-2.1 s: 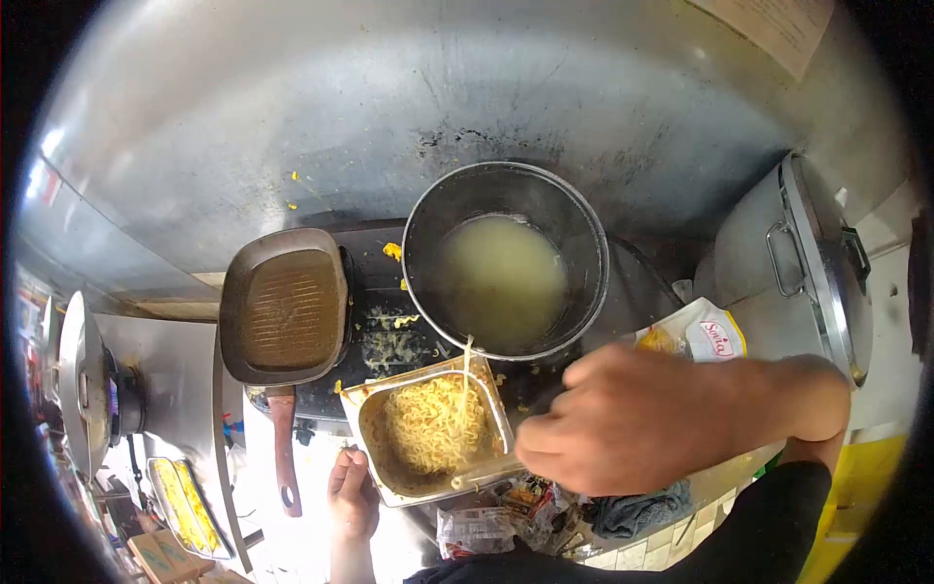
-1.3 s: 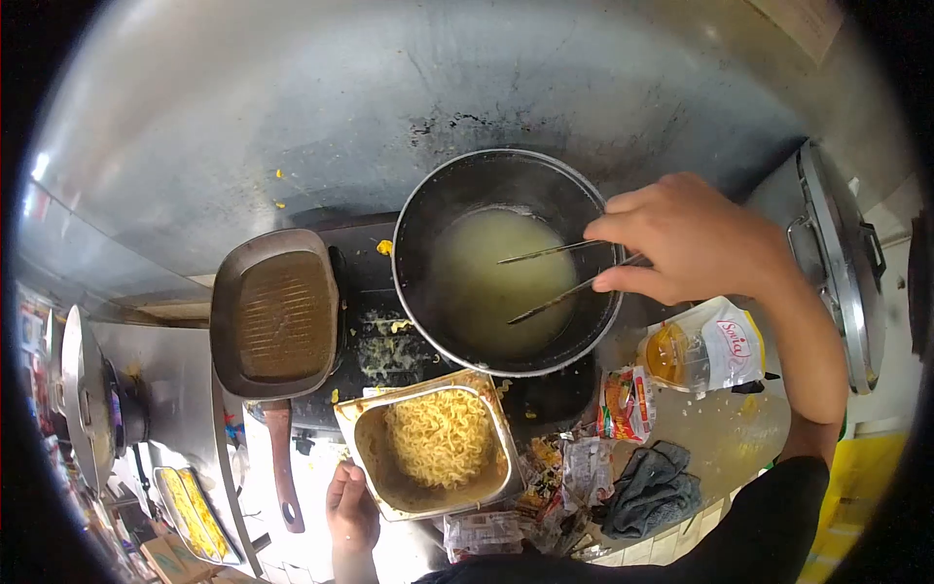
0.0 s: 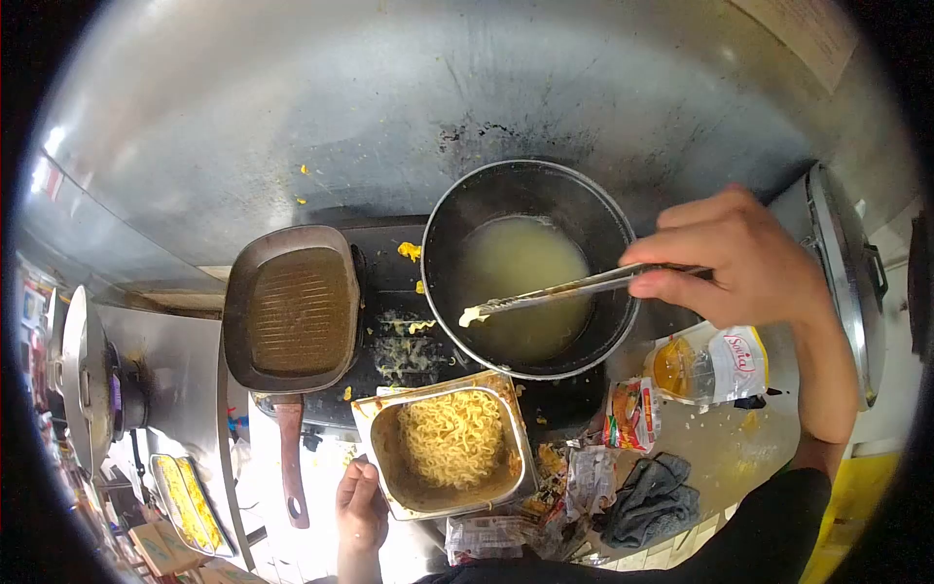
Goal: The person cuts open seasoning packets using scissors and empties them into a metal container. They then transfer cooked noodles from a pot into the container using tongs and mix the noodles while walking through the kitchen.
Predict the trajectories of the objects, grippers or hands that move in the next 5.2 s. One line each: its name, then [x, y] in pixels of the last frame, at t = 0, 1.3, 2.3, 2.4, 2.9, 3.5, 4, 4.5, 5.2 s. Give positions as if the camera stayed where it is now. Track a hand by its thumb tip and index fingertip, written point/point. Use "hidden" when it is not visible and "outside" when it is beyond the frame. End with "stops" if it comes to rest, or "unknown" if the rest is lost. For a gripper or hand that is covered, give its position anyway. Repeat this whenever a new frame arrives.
metal tongs: [584, 286] [578, 304] [609, 288] [618, 299] [537, 504] [540, 454] [539, 441] [507, 479] [612, 259]
right hand: [646, 291]/[645, 270] [607, 308]/[632, 281] [666, 292]/[670, 273] [689, 305]/[691, 279] [597, 510]/[607, 494] [625, 482]/[616, 451] [621, 484]/[610, 447] [575, 503]/[590, 490] [653, 294]/[665, 241]

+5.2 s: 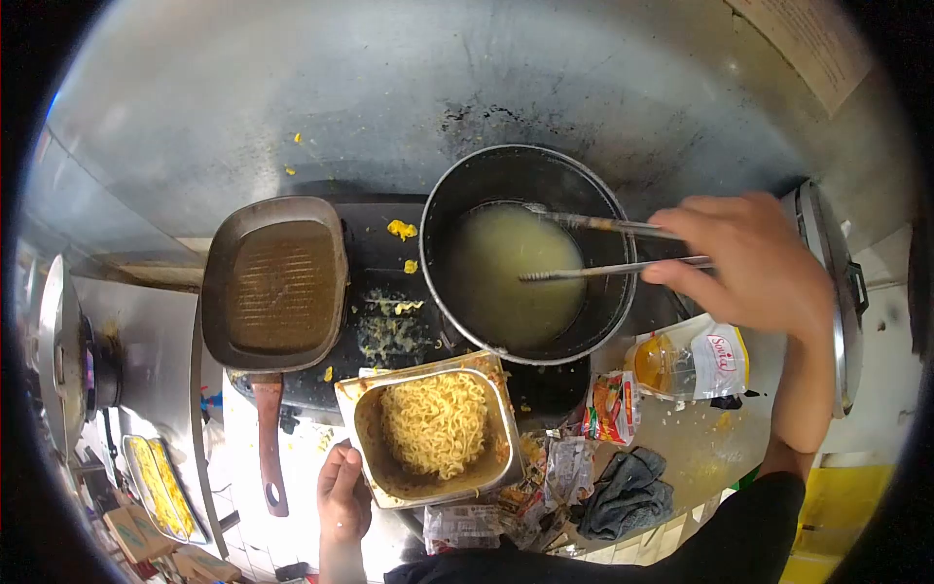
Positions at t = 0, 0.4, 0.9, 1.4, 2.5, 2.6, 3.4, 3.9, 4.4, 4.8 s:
square metal container with noodles: [430, 431] [429, 432] [428, 429] [429, 430] [429, 432] [429, 432] [429, 429] [429, 430] [429, 437] [422, 495]
metal tongs: [620, 247] [563, 249] [563, 271] [554, 285] [618, 299] [605, 382] [580, 290] [590, 290] [609, 422] [484, 532]
left hand: [350, 451]/[361, 457] [343, 449]/[355, 447] [347, 451]/[357, 454] [349, 450]/[359, 453] [347, 452]/[358, 448] [349, 451]/[360, 447] [348, 448]/[356, 451] [348, 451]/[359, 450] [384, 469]/[366, 469] [379, 513]/[368, 521]
right hand: [660, 283]/[671, 234] [583, 254]/[602, 234] [593, 270]/[611, 256] [582, 295]/[592, 262] [700, 304]/[707, 278] [673, 383]/[674, 339] [605, 296]/[633, 278] [625, 290]/[637, 282] [686, 445]/[707, 404] [495, 562]/[501, 510]

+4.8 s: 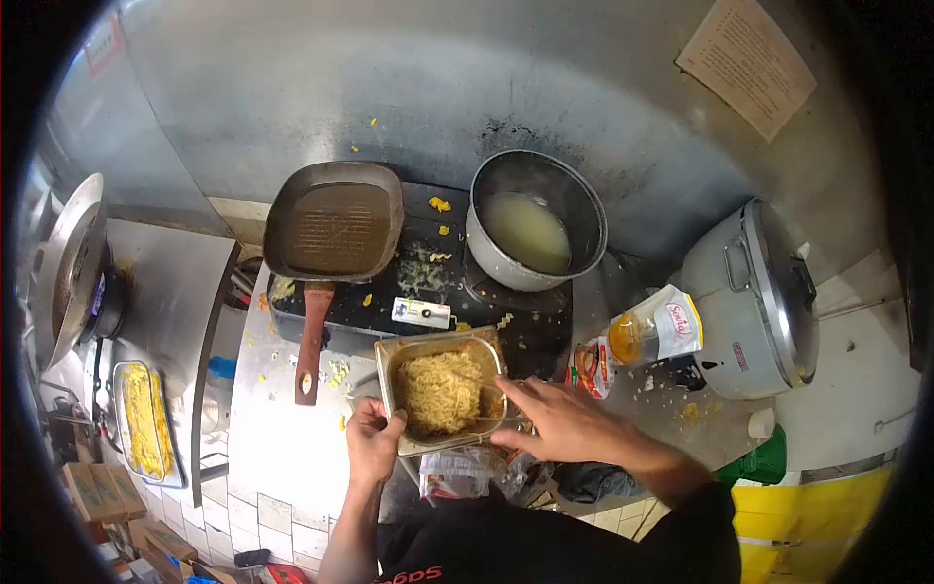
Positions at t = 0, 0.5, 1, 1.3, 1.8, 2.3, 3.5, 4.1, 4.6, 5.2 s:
square metal container with noodles: [442, 391] [400, 485] [375, 556] outside outside outside hidden hidden hidden hidden
metal tongs: [499, 406] [470, 473] [424, 527] [388, 562] outside outside hidden hidden hidden hidden
left hand: [401, 410]/[391, 416] [366, 513]/[352, 518] outside outside outside outside unknown
right hand: [508, 436]/[513, 386] [529, 469]/[516, 424] [501, 389]/[498, 375] [498, 394]/[507, 385] [276, 537]/[288, 514] outside unknown

